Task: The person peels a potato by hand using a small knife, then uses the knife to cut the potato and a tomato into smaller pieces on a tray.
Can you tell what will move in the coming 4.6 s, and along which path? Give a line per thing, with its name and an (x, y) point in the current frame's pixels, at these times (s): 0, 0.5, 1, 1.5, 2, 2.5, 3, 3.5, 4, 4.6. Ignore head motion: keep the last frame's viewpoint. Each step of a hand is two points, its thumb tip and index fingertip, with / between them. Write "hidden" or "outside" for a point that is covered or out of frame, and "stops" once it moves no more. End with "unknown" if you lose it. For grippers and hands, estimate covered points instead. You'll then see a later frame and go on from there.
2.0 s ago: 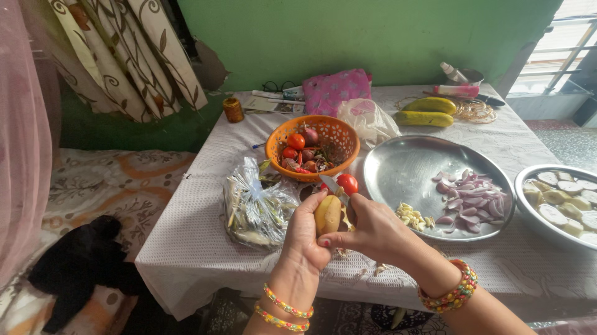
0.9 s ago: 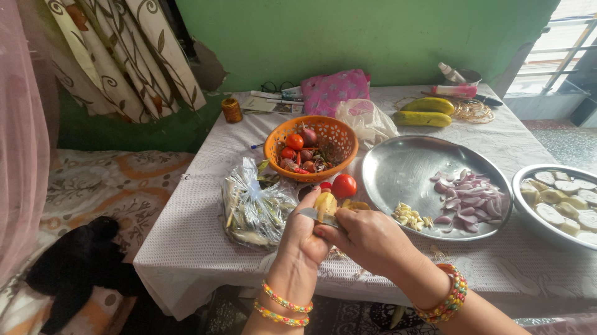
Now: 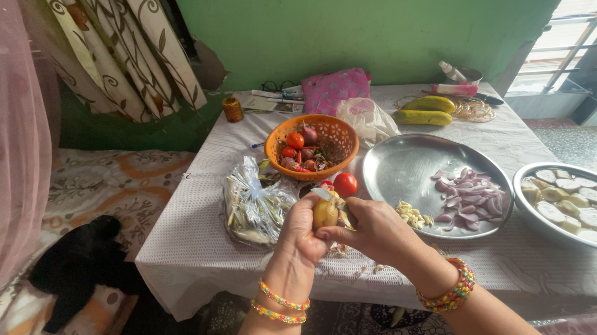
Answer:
small red-handled knife: (332, 199) (328, 207) (329, 205) (324, 209) (335, 192) (333, 189) (336, 190) (330, 195) (317, 219) (329, 200)
left hand: (321, 192)/(327, 192) (326, 182)/(330, 186) (322, 192)/(329, 190) (320, 185)/(325, 184) (301, 179)/(324, 182) (314, 189)/(323, 187) (321, 190)/(324, 192) stops
right hand: (323, 238)/(356, 224) (319, 232)/(352, 226) (320, 229)/(350, 225) (321, 224)/(350, 229) (338, 197)/(332, 215) (330, 210)/(344, 221) (321, 235)/(350, 224) (319, 231)/(352, 229) (316, 232)/(343, 237) (318, 235)/(352, 225)

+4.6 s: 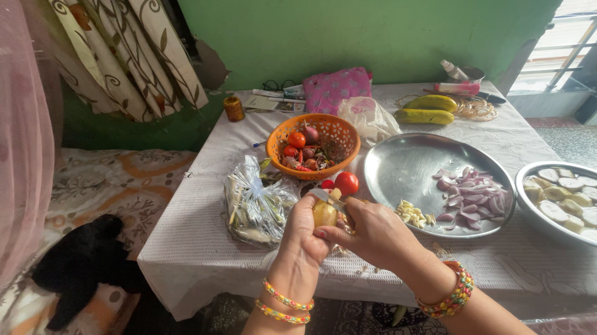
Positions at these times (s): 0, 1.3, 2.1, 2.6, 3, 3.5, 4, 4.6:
small red-handled knife: (331, 200) (317, 219) (339, 193) (333, 201) (322, 219) (342, 199) (341, 193) (355, 194)
potato: (325, 214) (323, 209) (325, 209) (325, 210) (325, 206) (290, 204) (300, 209) (341, 212)
left hand: (322, 189)/(332, 192) (319, 192)/(329, 193) (322, 189)/(332, 187) (321, 188)/(329, 181) (319, 184)/(327, 184) (278, 187)/(291, 179) (292, 191)/(305, 183) (332, 194)/(347, 185)
right hand: (320, 234)/(354, 225) (319, 231)/(347, 235) (321, 231)/(351, 226) (322, 230)/(356, 227) (322, 231)/(348, 234) (368, 219)/(330, 193) (348, 212)/(355, 197) (346, 226)/(363, 213)

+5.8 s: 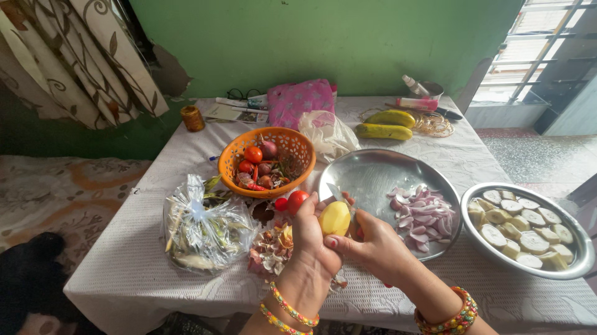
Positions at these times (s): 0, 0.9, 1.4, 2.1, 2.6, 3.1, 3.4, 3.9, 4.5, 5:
small red-handled knife: (343, 201) (327, 202) (309, 216) (308, 221) (336, 217) (363, 206) (354, 206) (350, 195) (354, 184) (386, 179)
potato: (335, 220) (338, 212) (325, 217) (320, 222) (315, 224) (345, 214) (331, 213) (329, 206) (340, 202) (360, 191)
left hand: (313, 195)/(342, 196) (293, 190)/(342, 193) (269, 201)/(301, 201) (266, 205)/(314, 205) (287, 193)/(312, 198) (331, 205)/(337, 204) (323, 198)/(334, 198) (318, 185)/(328, 195) (333, 187)/(342, 195) (344, 172)/(343, 184)
right hand: (329, 242)/(352, 236) (340, 230)/(338, 235) (331, 239)/(327, 247) (322, 237)/(330, 263) (329, 238)/(337, 238) (352, 208)/(353, 220) (351, 205)/(350, 225) (340, 205)/(355, 221) (342, 207)/(362, 212) (374, 189)/(371, 185)

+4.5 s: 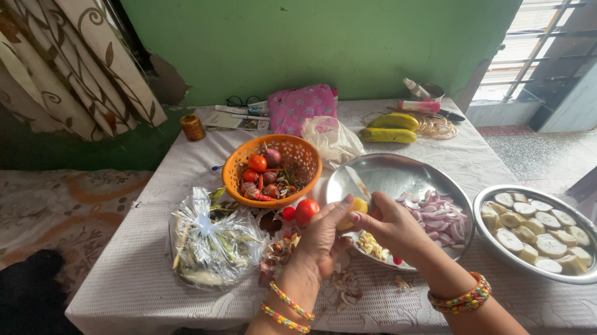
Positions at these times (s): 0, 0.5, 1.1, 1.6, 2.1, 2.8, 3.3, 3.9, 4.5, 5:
small red-handled knife: (366, 193) (398, 187) (419, 186) (366, 188) (361, 187) (355, 194) (354, 185) (345, 188) (352, 184) (346, 184)
potato: (352, 212) (371, 199) (390, 190) (352, 202) (351, 199) stops
peeled potato half: hidden (355, 196) (389, 178) stops
left hand: (345, 197)/(353, 204) (354, 180)/(352, 192) (372, 174)/(376, 182) (341, 192)/(345, 191) (346, 191)/(354, 194) (341, 189)/(345, 190) (342, 192)/(350, 190) (341, 198)/(344, 191) (334, 190)/(343, 189) (338, 190)/(345, 189)
right hand: (354, 217)/(375, 222) (386, 197)/(383, 193) (402, 190)/(405, 187) (352, 205)/(365, 212) (347, 209)/(368, 210) (356, 196)/(359, 211) (345, 209)/(364, 210) (342, 204)/(363, 218) (340, 210)/(366, 213) (337, 208)/(364, 213)

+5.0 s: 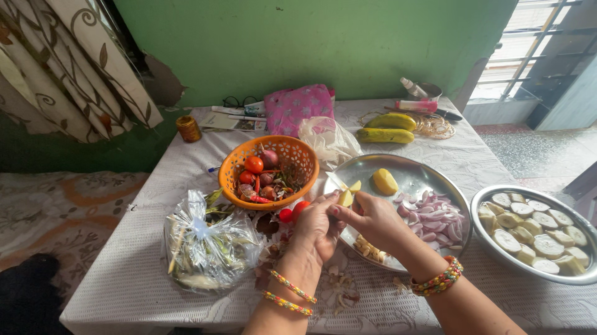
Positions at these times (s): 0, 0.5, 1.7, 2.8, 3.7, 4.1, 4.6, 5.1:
small red-handled knife: (342, 187) (335, 194) (336, 193) (335, 190) (379, 166) (382, 169) (379, 194) (365, 193)
peeled potato half: (384, 181) (384, 181) (384, 181) (384, 181) (379, 177) (378, 178) (362, 204) (345, 205)
left hand: (334, 193)/(342, 191) (337, 200)/(338, 195) (338, 199)/(341, 195) (331, 200)/(337, 194) (336, 195)/(340, 189) (335, 196)/(339, 193) (347, 199)/(345, 188) (335, 198)/(339, 197)
right hand: (334, 211)/(361, 216) (339, 206)/(349, 218) (337, 208)/(357, 223) (333, 208)/(351, 220) (371, 179)/(388, 168) (372, 180)/(387, 163) (375, 192)/(366, 203) (364, 194)/(357, 209)

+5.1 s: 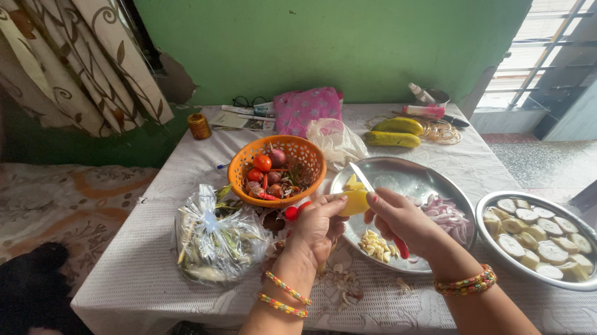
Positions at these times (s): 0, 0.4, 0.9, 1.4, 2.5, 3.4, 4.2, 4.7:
small red-handled knife: (372, 193) (362, 188) (356, 191) (358, 188) (346, 192) (354, 185) (348, 188) (346, 192)
left hand: (342, 196)/(345, 195) (345, 197)/(352, 199) (346, 195)/(350, 196) (339, 193)/(341, 190) (349, 201)/(348, 191) (345, 192)/(353, 189) (345, 195)/(350, 187) (343, 198)/(349, 183)
right hand: (371, 193)/(363, 208) (354, 217)/(376, 214) (355, 207)/(362, 215) (351, 210)/(371, 216) (352, 205)/(356, 215) (345, 212)/(370, 216) (348, 208)/(364, 217) (354, 204)/(355, 215)

